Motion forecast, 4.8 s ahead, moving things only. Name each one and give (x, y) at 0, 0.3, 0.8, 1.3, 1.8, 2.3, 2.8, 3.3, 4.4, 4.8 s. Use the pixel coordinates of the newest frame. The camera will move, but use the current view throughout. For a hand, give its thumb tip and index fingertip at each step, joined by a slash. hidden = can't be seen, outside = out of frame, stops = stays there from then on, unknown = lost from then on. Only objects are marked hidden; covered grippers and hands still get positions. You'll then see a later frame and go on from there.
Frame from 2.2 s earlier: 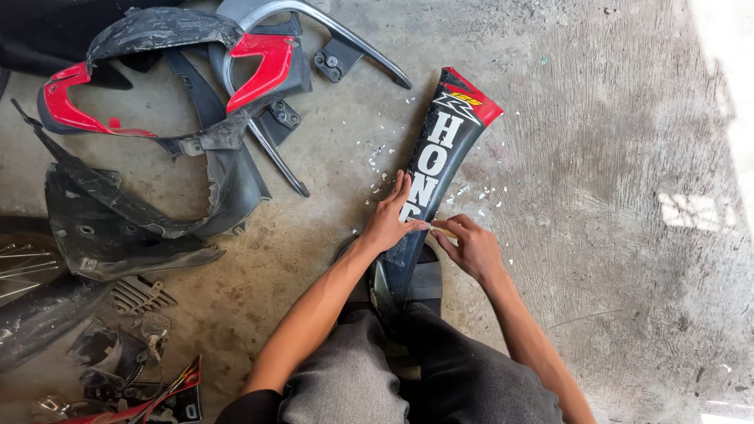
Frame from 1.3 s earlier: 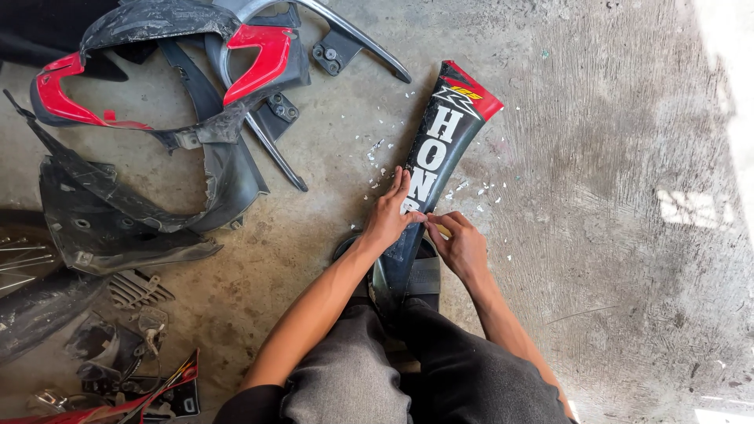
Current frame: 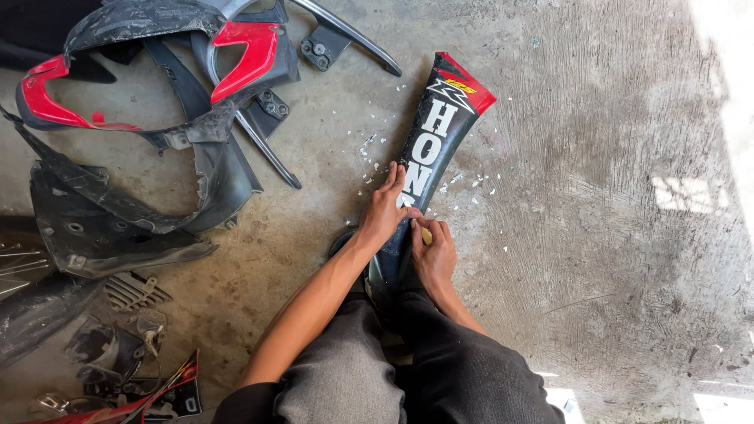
small yellow-handled knife: (424, 232) (423, 232) (421, 230) (433, 230) (436, 215) (434, 219) (430, 224) (425, 228) stops
right hand: (413, 225)/(417, 225) (413, 225)/(418, 227) (411, 224)/(417, 227) (425, 231)/(426, 224) (430, 218)/(431, 214) (424, 219)/(426, 217) (418, 220)/(421, 221) (414, 220)/(418, 222) stops

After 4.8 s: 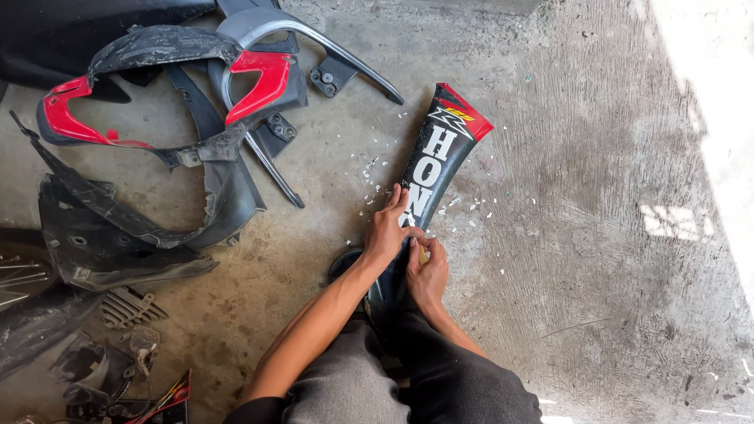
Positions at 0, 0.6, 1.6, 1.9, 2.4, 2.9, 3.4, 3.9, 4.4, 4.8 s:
small yellow-handled knife: (422, 252) (422, 252) (435, 241) (433, 240) (435, 242) (428, 251) (433, 251) (431, 236) stops
right hand: (413, 243)/(416, 246) (414, 244)/(419, 246) (434, 242)/(434, 240) (432, 242)/(433, 240) (430, 242)/(429, 239) (419, 246)/(421, 245) (433, 245)/(431, 242) (429, 240)/(427, 233) stops

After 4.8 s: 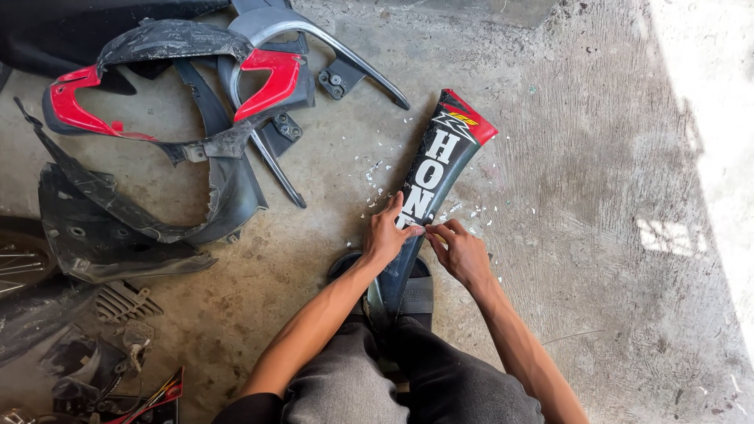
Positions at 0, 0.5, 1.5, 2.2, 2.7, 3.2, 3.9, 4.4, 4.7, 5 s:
small yellow-handled knife: (434, 234) (432, 241) (440, 246) (437, 244) (419, 252) (419, 251) (418, 254) (420, 248) stops
left hand: (422, 231)/(402, 194) (422, 229)/(402, 193) (404, 205)/(395, 194) (347, 213)/(336, 201) (407, 252)/(385, 205) (412, 245)/(391, 209) (411, 240)/(391, 213) (415, 245)/(391, 215) (412, 245)/(392, 220) (410, 242)/(391, 221)
right hand: (430, 237)/(429, 233) (423, 238)/(424, 236) (433, 249)/(442, 242) (432, 243)/(435, 240) (414, 254)/(413, 249) (416, 251)/(416, 251) (409, 253)/(411, 252) (415, 251)/(416, 248) stops

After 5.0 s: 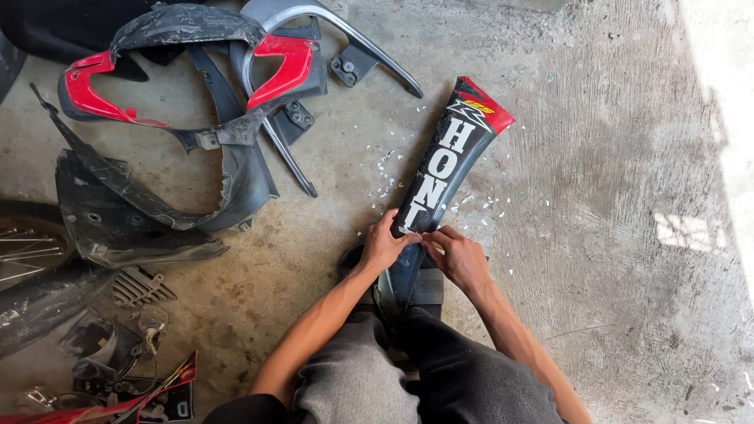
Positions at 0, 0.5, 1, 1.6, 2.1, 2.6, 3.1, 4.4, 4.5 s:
small yellow-handled knife: (431, 241) (430, 247) (427, 250) (424, 250) (454, 226) (425, 238) stops
left hand: (422, 236)/(403, 215) (425, 236)/(405, 217) (424, 237)/(404, 219) (422, 232)/(396, 218) (393, 214)/(392, 219) (417, 242)/(401, 198) (416, 237)/(399, 200) (414, 231)/(392, 201) (414, 231)/(392, 203)
right hand: (427, 245)/(428, 243) (421, 246)/(422, 246) (419, 249)/(421, 250) (417, 248)/(421, 250) (458, 231)/(455, 232) (425, 242)/(425, 238) (424, 242)/(425, 240) (417, 240)/(420, 239) (417, 239)/(419, 238)

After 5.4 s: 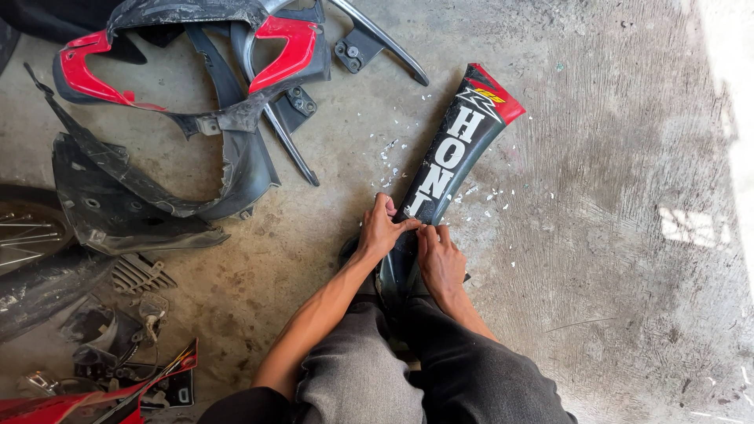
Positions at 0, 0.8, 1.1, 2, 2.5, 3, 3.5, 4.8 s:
small yellow-handled knife: (429, 232) (446, 226) (447, 236) (441, 234) (431, 229) (434, 228) (435, 230) (430, 234)
left hand: (418, 222)/(391, 210) (411, 215)/(407, 217) (416, 216)/(409, 215) (393, 184)/(378, 205) (431, 237)/(411, 199) (428, 227)/(409, 200) stops
right hand: (419, 233)/(426, 236) (454, 231)/(447, 234) (432, 237)/(445, 233) (422, 240)/(440, 229) (439, 234)/(435, 228) (436, 232)/(434, 229) (433, 234)/(430, 229) (426, 235)/(426, 229)

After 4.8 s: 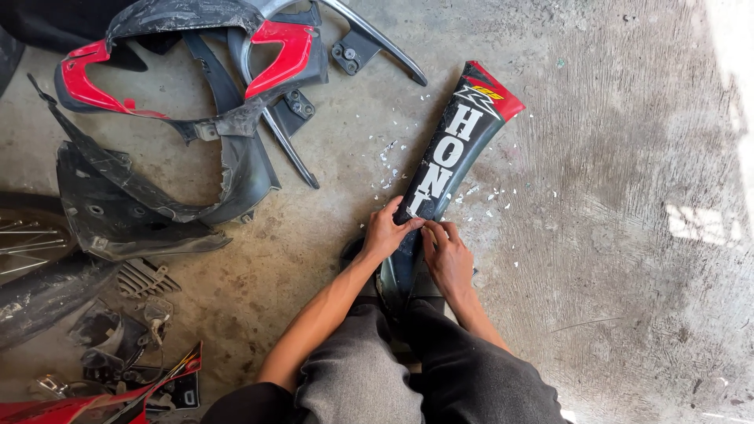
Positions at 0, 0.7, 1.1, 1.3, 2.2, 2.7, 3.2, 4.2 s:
small yellow-handled knife: (429, 232) (439, 215) (433, 224) (435, 225) (434, 231) (431, 233) (429, 229) (424, 227)
left hand: (429, 222)/(407, 198) (427, 218)/(412, 201) (430, 231)/(413, 198) (427, 225)/(412, 199) (428, 221)/(415, 201) (425, 220)/(409, 210) (420, 215)/(402, 215) (420, 231)/(414, 193)
right hand: (425, 233)/(425, 227) (434, 219)/(432, 216) (435, 229)/(432, 224) (437, 228)/(434, 224) (428, 231)/(427, 227) (425, 230)/(425, 225) (423, 228)/(424, 221) (427, 232)/(426, 225)

